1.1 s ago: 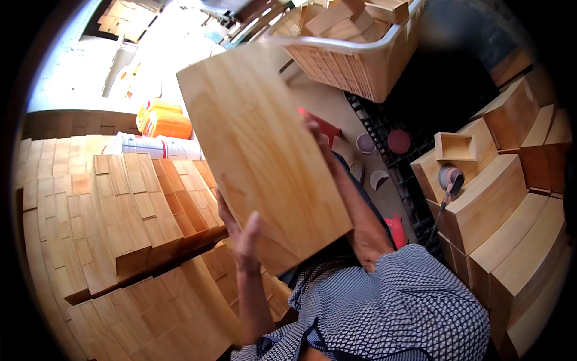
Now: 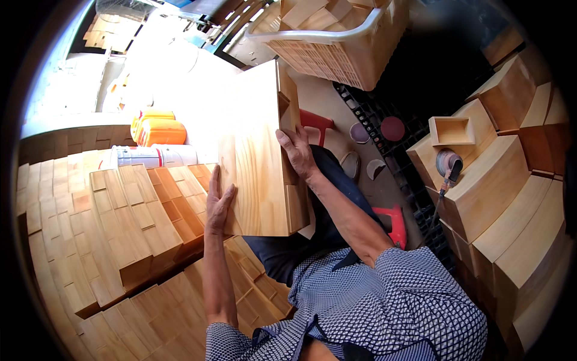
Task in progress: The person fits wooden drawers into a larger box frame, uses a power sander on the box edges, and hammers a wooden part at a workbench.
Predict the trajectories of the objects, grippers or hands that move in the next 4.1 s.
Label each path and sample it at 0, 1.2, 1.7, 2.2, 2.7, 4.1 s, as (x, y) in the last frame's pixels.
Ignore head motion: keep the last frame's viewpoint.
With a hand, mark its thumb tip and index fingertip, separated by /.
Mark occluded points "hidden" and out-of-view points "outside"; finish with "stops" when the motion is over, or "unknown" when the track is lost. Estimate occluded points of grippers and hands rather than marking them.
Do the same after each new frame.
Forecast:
large wooden box frame: (261, 153) (268, 168) (268, 167) (272, 167) (270, 165) (244, 135)
small wooden drawer: (287, 86) (268, 90) (268, 90) (289, 74) (371, 86) (320, 198)
left hand: (236, 190)/(220, 169) (255, 207)/(239, 195) (255, 207)/(239, 195) (258, 205)/(240, 193) (286, 216)/(251, 198) (358, 226)/(352, 208)
right hand: (278, 136)/(279, 131) (258, 95)/(285, 73) (259, 94)/(284, 74) (301, 56)/(326, 45) (426, 87)/(408, 83) (362, 176)/(358, 165)

